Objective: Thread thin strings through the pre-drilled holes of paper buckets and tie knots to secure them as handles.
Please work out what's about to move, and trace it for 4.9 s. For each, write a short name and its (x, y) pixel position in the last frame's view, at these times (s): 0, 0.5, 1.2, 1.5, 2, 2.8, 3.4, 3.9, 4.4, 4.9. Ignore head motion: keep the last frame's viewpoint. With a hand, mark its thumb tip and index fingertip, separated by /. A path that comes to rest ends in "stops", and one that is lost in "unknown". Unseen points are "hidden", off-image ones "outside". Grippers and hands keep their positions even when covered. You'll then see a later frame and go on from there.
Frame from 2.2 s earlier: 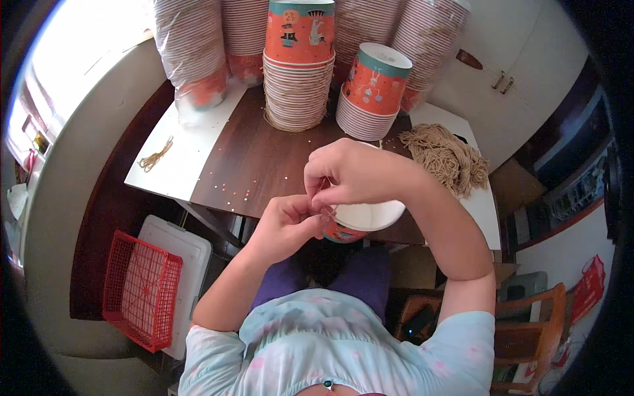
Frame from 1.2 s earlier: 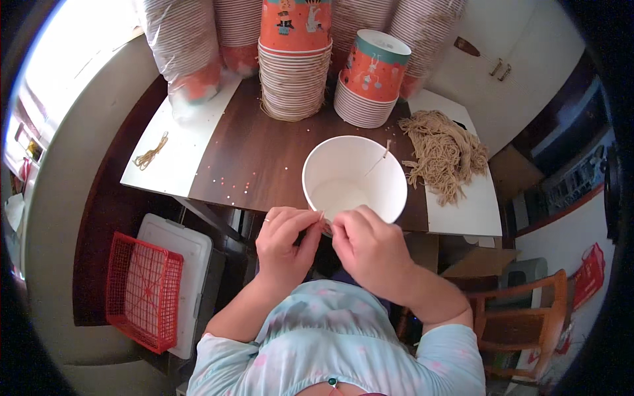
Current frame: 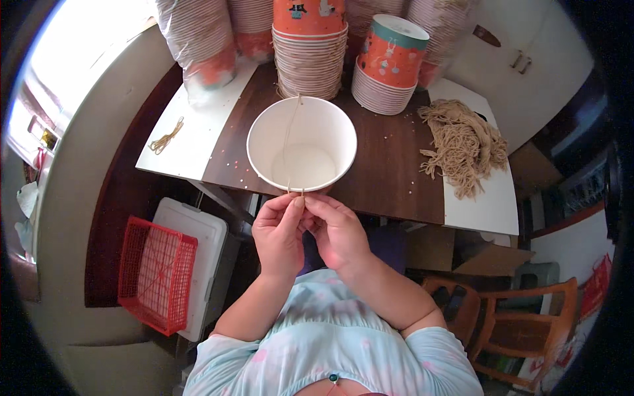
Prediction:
orange paper bucket: (301, 145) (292, 142) (293, 141) (294, 145) (280, 145) (276, 150) (269, 153) (275, 147) (273, 147) (277, 141)
thin twine string: (301, 192) (301, 189) (297, 186) (304, 192) (299, 189) (304, 194) (306, 196) (313, 187) stops
left hand: (295, 200)/(295, 195) (301, 196)/(297, 194) (295, 195)/(292, 189) (300, 200)/(298, 194) (296, 199)/(289, 194) (301, 207)/(300, 199) (295, 207)/(291, 202) (296, 198)/(304, 182) (299, 198)/(303, 192) (299, 201)/(297, 196)
right hand: (310, 199)/(299, 193) (315, 192)/(302, 187) (314, 198)/(306, 183) (317, 199)/(315, 190) (306, 196)/(300, 195) (311, 194)/(308, 196) (313, 181)/(308, 189) (316, 178)/(314, 190) (316, 175)/(321, 184) (316, 173)/(322, 178)

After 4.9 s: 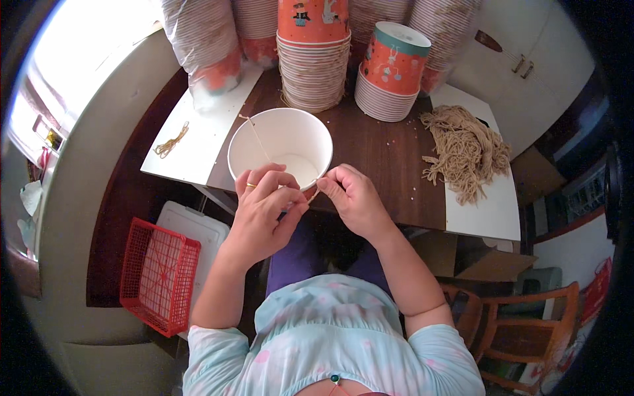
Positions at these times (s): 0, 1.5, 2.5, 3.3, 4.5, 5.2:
orange paper bucket: (280, 148) (294, 179) (325, 165) outside (313, 13) (313, 13)
orange paper bucket: (395, 58) (395, 58) (395, 58) (395, 58) (394, 45) (378, 109)
thin twine string: (314, 194) (341, 164) (398, 251) hidden hidden hidden
left hand: (302, 207)/(300, 202) (328, 155)/(323, 157) (379, 281)/(375, 275) (302, 57)/(292, 37) (397, 88)/(358, 51) (373, 152)/(369, 126)
right hand: (319, 180)/(325, 185) (346, 154)/(345, 147) (387, 156)/(343, 158) outside (398, 27)/(405, 21) (433, 157)/(425, 153)

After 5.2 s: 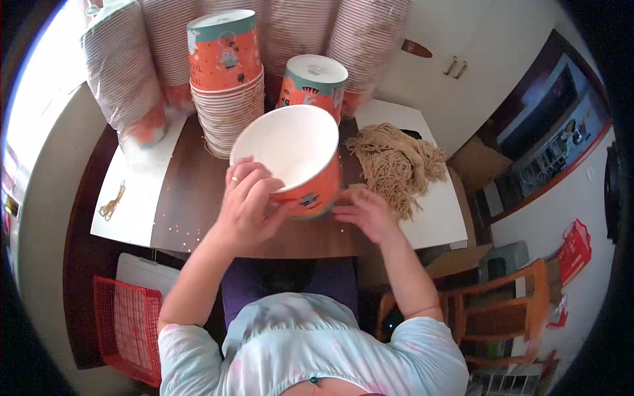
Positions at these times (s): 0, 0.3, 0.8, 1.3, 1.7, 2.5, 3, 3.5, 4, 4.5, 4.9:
orange paper bucket: (290, 161) (266, 190) (270, 190) (270, 190) (270, 190) (270, 190) (270, 190) (270, 190) (272, 187) (289, 202) (294, 198)
thin twine string: hidden hidden (340, 222) (339, 226) (318, 235) (289, 268) (290, 272) (298, 273) (310, 224) (311, 197) (313, 175)
left hand: (291, 206)/(281, 185) (266, 235)/(267, 222) (326, 238)/(323, 236) (329, 229)/(324, 231) (259, 253)/(258, 262) (279, 266)/(283, 266) (284, 279)/(284, 274) (287, 280)/(288, 273) (241, 201)/(225, 186) (248, 200)/(245, 187) (250, 200)/(249, 194)
right hand: (359, 189)/(351, 185) (367, 201)/(367, 197) (344, 226)/(347, 222) (341, 226)/(340, 209) (394, 195)/(395, 179) (294, 269)/(294, 264) (296, 273)/(295, 270) (303, 276)/(305, 272) (300, 154)/(303, 150) (305, 174)/(307, 171) (277, 182)/(279, 181)

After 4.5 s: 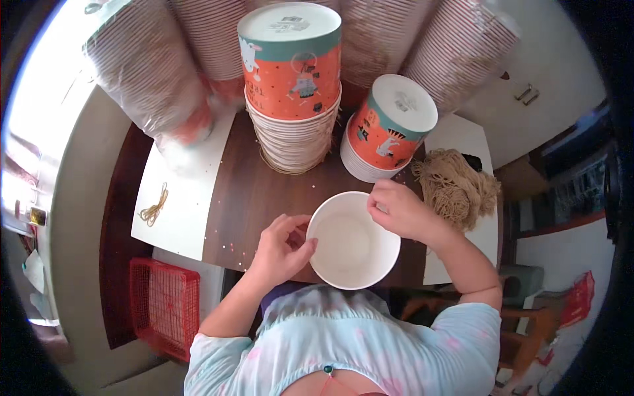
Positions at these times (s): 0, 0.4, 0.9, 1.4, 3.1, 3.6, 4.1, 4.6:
orange paper bucket: (353, 240) (357, 234) (358, 236) (362, 234) (365, 210) (360, 209) (359, 214) (353, 207)
thin twine string: (376, 239) (381, 219) (390, 235) (392, 232) (332, 244) (327, 248) (325, 251) (336, 252)
left hand: (314, 238)/(310, 220) (314, 231)/(311, 221) (314, 233)/(313, 220) (314, 230)/(317, 218) (316, 233)/(322, 228) (319, 251)/(319, 230) (316, 251)/(319, 230) (329, 252)/(324, 241)
right hand: (372, 211)/(374, 208) (346, 224)/(347, 220) (327, 221)/(331, 219) (325, 221)/(328, 219) (337, 259)/(339, 254) (339, 250)/(341, 241) (335, 263)/(340, 265) (347, 264)/(350, 264)

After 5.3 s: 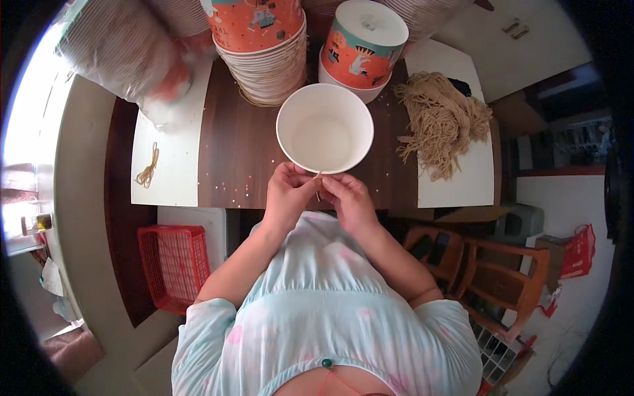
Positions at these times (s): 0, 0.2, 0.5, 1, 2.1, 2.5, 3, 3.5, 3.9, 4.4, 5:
orange paper bucket: (325, 129) (326, 128) (327, 125) (327, 126) (324, 126) (295, 136) (307, 135) (328, 137) stops
thin twine string: (319, 178) (320, 177) (323, 173) (322, 178) (310, 187) (313, 201) (323, 197) (326, 191) (320, 181) (308, 189) (316, 194)
left hand: (317, 176)/(306, 171) (317, 175)/(306, 171) (319, 179)/(318, 178) (319, 180)/(319, 180) (312, 204)/(312, 206) (309, 209)/(310, 212) (305, 229)/(308, 231) (308, 189)/(310, 197) (298, 184)/(306, 193) (299, 174)/(310, 194) (312, 193)/(316, 202)
right hand: (326, 180)/(318, 176) (331, 174)/(322, 174) (328, 173)/(320, 173) (333, 170)/(325, 170) (312, 183)/(310, 173) (307, 194)/(305, 186) (334, 181)/(330, 178) (325, 212)/(323, 148) (342, 175)/(342, 162) (322, 186)/(320, 182) (325, 191)/(323, 186)

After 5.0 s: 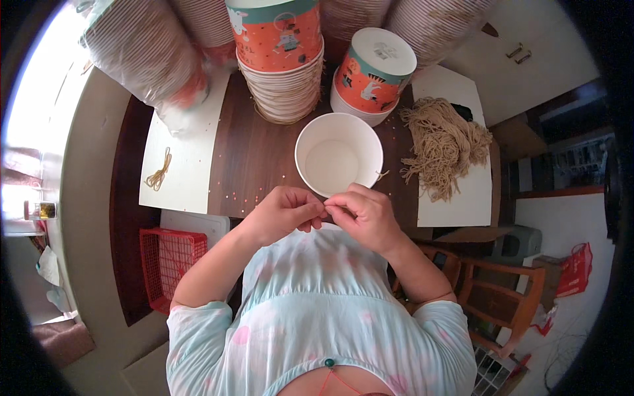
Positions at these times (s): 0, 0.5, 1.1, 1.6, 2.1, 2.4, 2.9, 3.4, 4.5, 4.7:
orange paper bucket: (339, 155) (339, 155) (338, 169) (338, 194) (350, 186) (343, 183) (351, 183) (353, 185) (359, 163) (358, 162)
thin twine string: (325, 208) (354, 187) (378, 204) (366, 180) (395, 207) (384, 212) (388, 170) (382, 172) (384, 140) (383, 140)
left hand: (322, 207)/(325, 215) (306, 185)/(303, 176) (299, 149)/(310, 137) (310, 157)/(315, 157) (318, 168)/(310, 163) (314, 164)/(304, 160) (307, 177)/(308, 169) (304, 174)/(311, 169) (316, 178)/(315, 177) (310, 177)/(313, 179)
right hand: (334, 205)/(332, 201) (355, 181)/(358, 177) (375, 149)/(376, 152) (374, 178)/(377, 179) (370, 160)/(373, 160) (366, 159)/(370, 158) (338, 176)/(340, 174) (324, 171)/(326, 171) (326, 174)/(327, 171) (327, 176)/(327, 166)

